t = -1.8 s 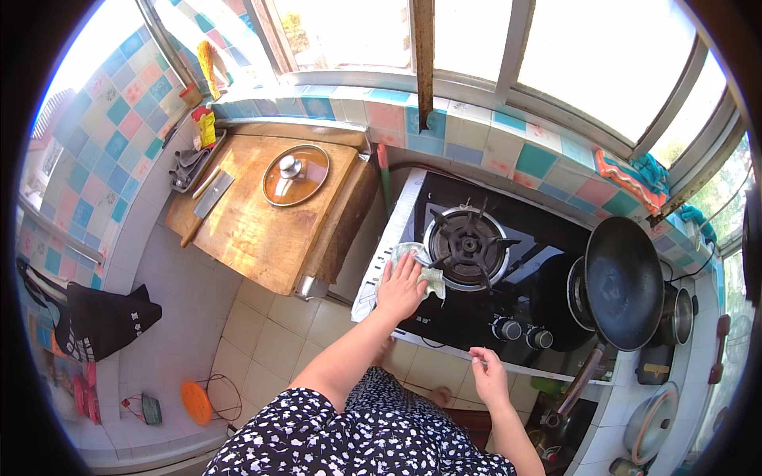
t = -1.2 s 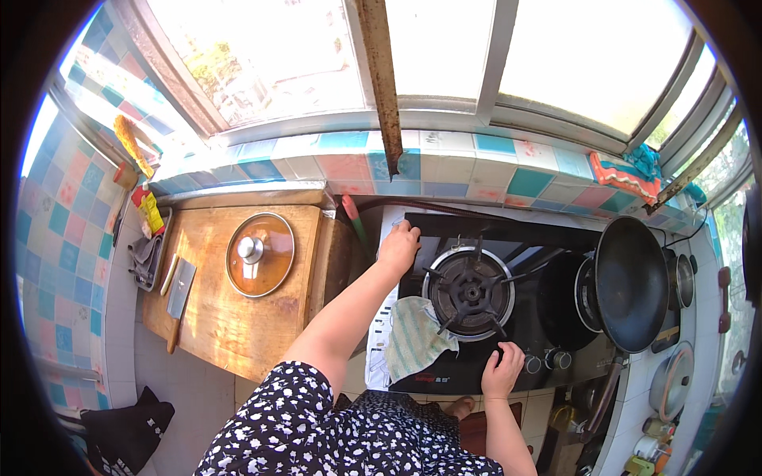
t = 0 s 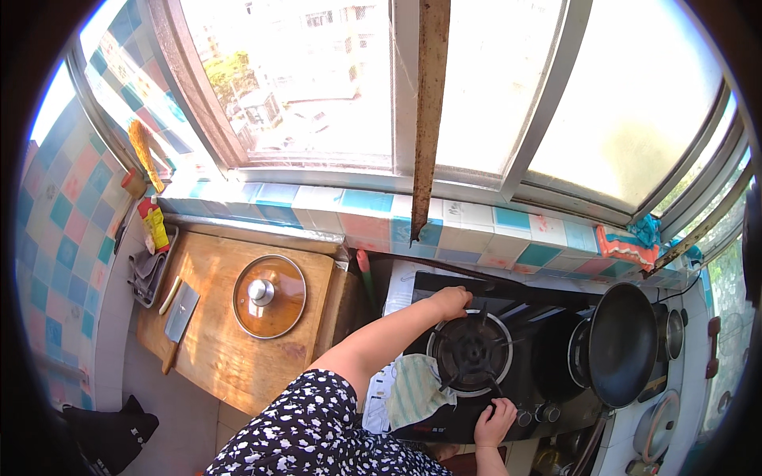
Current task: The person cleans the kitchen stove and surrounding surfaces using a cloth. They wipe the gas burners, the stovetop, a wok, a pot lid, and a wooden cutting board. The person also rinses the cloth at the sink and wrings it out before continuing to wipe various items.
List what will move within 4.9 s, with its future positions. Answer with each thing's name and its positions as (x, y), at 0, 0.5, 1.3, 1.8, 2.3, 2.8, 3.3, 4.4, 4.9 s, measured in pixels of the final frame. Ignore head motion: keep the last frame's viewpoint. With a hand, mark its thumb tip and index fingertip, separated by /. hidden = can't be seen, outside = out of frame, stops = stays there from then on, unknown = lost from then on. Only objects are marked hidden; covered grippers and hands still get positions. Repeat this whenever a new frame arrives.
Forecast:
left hand: (464, 316)/(465, 306) (463, 312)/(467, 306) (469, 313)/(469, 307) (469, 307)/(469, 301) (465, 305)/(465, 299) (472, 286)/(474, 287) (442, 319)/(443, 324) (491, 338)/(497, 324) (473, 330)/(480, 305)
right hand: (489, 409)/(495, 402) (491, 409)/(495, 402) (490, 409)/(495, 403) (490, 409)/(495, 403) (486, 407)/(491, 400) (485, 409)/(491, 401) (547, 364)/(542, 361) (488, 325)/(477, 325) (496, 320)/(487, 323)

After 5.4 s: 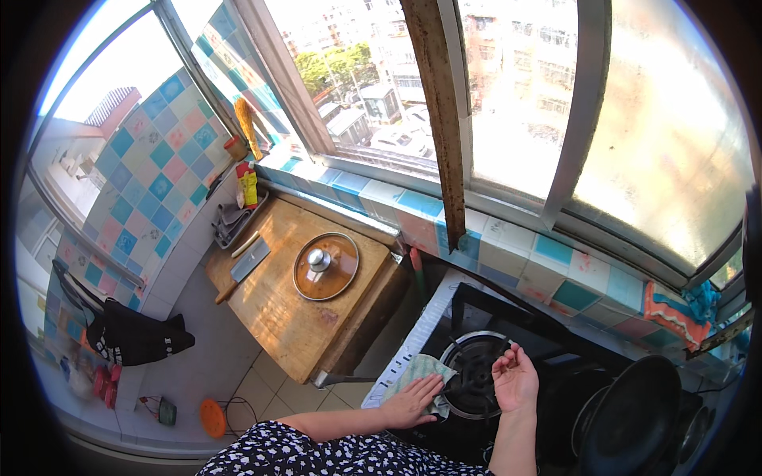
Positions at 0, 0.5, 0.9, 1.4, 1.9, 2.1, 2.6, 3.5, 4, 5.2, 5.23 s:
pale green striped cloth: (426, 382) (420, 385) (427, 361) (469, 294) (484, 303) (461, 306) (416, 369) outside outside outside outside
left hand: (435, 415)/(442, 382) (419, 412)/(432, 389) (425, 379)/(440, 355) (488, 318)/(504, 301) (483, 326)/(501, 314) (457, 333)/(474, 319) (412, 381)/(427, 368) outside outside outside outside
right hand: (522, 348)/(515, 346) (522, 348)/(516, 346) (533, 355)/(527, 353) (539, 403)/(533, 399) (514, 437)/(508, 432) (499, 452)/(494, 447) outside outside outside outside outside

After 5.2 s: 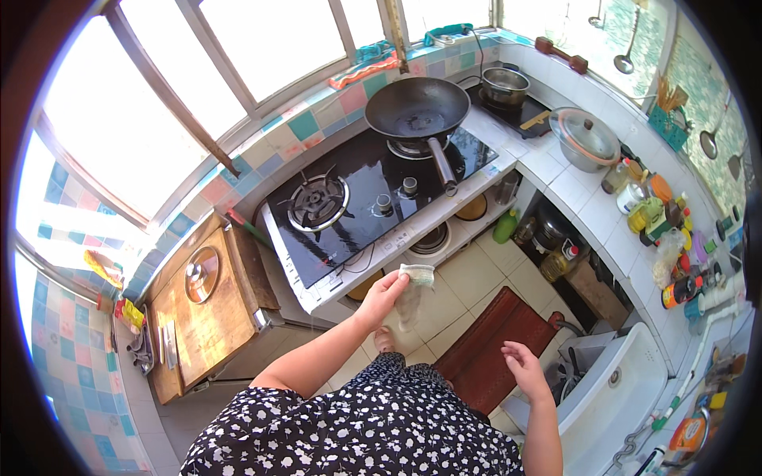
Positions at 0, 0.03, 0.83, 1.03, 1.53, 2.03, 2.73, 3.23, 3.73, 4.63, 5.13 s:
pale green striped cloth: (412, 292) (404, 290) (359, 219) (378, 222) (379, 186) (352, 162) (379, 152) (381, 175) (402, 177) (361, 234) (301, 242)
glass pot lid with metal knob: (201, 275) (201, 275) (201, 275) (201, 275) (201, 275) (201, 275) (201, 275) (201, 275) (201, 275) (208, 277) (221, 249)
left hand: (406, 276)/(419, 274) (405, 277)/(415, 274) (321, 247)/(323, 242) (318, 262)/(319, 253) (331, 267)/(333, 254) (329, 259)/(329, 247) (328, 258)/(328, 247) (326, 259)/(326, 249) (289, 248)/(287, 245) (203, 274)/(195, 269) (213, 251)/(206, 245)
right hand: (508, 359)/(506, 344) (491, 352)/(492, 332) (368, 208)/(369, 191) (362, 239)/(367, 217) (368, 200)/(366, 184) (341, 176)/(340, 163) (371, 161)/(375, 147) (375, 187)/(376, 170) (404, 195)/(393, 175) (358, 267)/(352, 237) (302, 277)/(294, 255)

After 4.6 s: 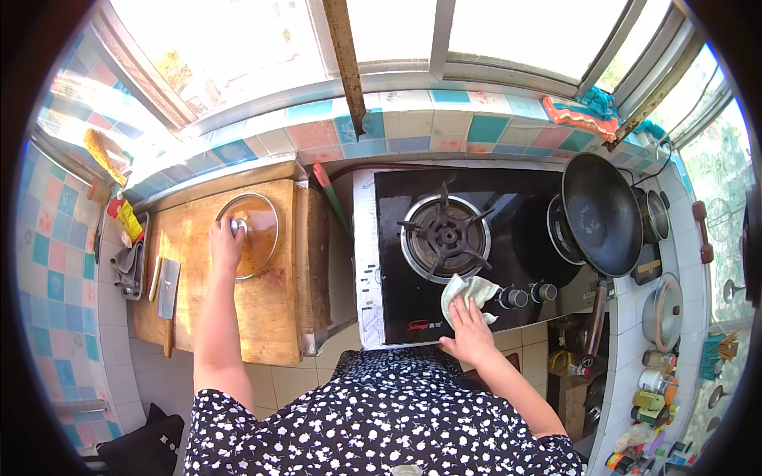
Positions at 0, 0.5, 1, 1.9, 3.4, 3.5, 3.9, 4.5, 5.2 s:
pale green striped cloth: (468, 299) (396, 266) (407, 299) (483, 285) (483, 296) stops
glass pot lid with metal knob: (246, 236) (290, 245) (338, 267) (252, 263) stops
left hand: (240, 228)/(231, 214) (275, 240)/(267, 223) (326, 261)/(318, 240) (249, 256)/(235, 240) (364, 298)/(363, 292) (365, 302)/(361, 297) (424, 390)/(422, 385) (392, 356)/(392, 351) (370, 311)/(367, 308)
right hand: (447, 336)/(458, 298) (380, 313)/(381, 279) (404, 330)/(398, 305) (475, 307)/(478, 289) (462, 385)/(458, 380) (464, 387)/(458, 382) (434, 371)/(420, 373) (429, 369)/(426, 372) (455, 367)/(449, 367)

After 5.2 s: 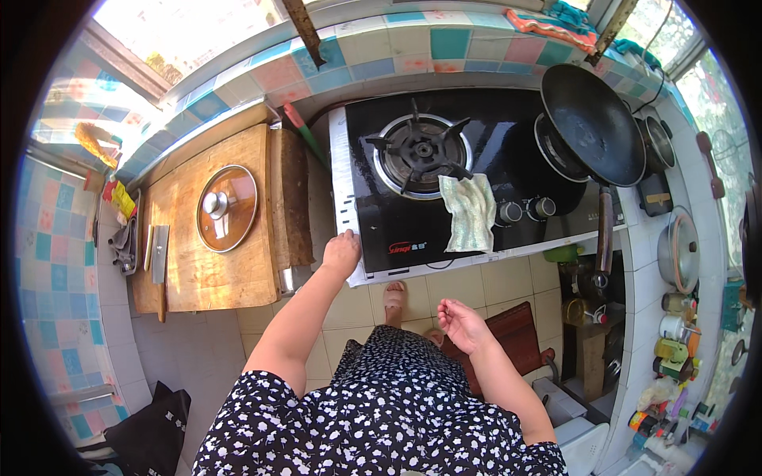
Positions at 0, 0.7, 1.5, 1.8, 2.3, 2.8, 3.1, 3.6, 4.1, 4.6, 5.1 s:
pale green striped cloth: (469, 213) (469, 213) (500, 236) (562, 321) (583, 408) (584, 440) (615, 398) (626, 303) (639, 228) (622, 196) (600, 204)
black wok with wooden handle: (592, 125) (592, 125) (592, 125) (592, 125) (592, 125) (592, 125) (592, 125) (592, 125) (592, 125) (591, 127) (619, 125)
left hand: (355, 249)/(352, 247) (485, 336)/(495, 330) (485, 264)/(506, 247) (562, 295)/(557, 303) (597, 389)/(587, 395) (600, 420)/(591, 428) (619, 378)/(614, 390) (622, 297)/(615, 292) (550, 242)/(552, 238) (600, 220)/(583, 216) (633, 252)/(616, 240)
right hand: (450, 302)/(444, 302) (495, 316)/(483, 319) (567, 305)/(560, 305) (602, 351)/(599, 349) outside outside (558, 469)/(566, 464) (631, 305)/(627, 296) (649, 227)/(644, 211) (611, 206)/(604, 196) (585, 228)/(580, 209)

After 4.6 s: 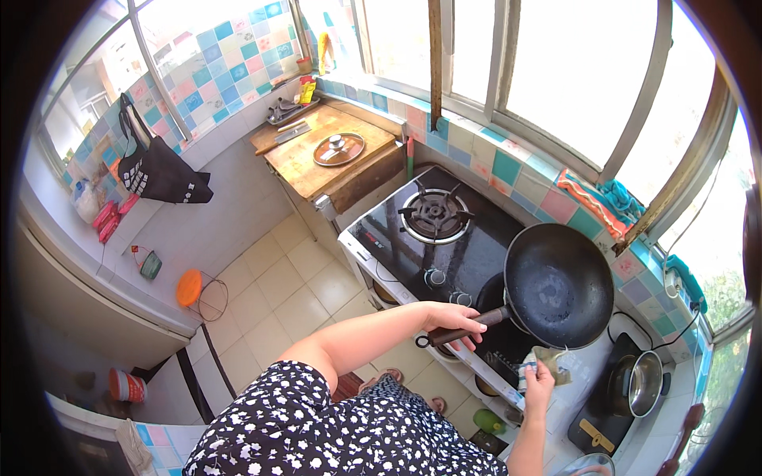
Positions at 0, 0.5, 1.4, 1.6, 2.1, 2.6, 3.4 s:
pale green striped cloth: (544, 368) (521, 358) (496, 302) (495, 276) (522, 352) (570, 321) (553, 263)
black wok with wooden handle: (558, 286) (560, 272) (441, 184) (433, 186) (449, 192) (487, 192) (512, 212)
left hand: (483, 329)/(482, 329) (464, 338)/(467, 330) (341, 269)/(346, 264) (333, 268)/(339, 264) (341, 256)/(350, 253) (388, 270)/(390, 264) (442, 317)/(430, 309)
right hand: (528, 369)/(532, 359) (493, 367)/(502, 349) (476, 317)/(480, 300) (475, 287)/(482, 272) (498, 364)/(515, 354) (558, 335)/(567, 323) (553, 276)/(548, 261)

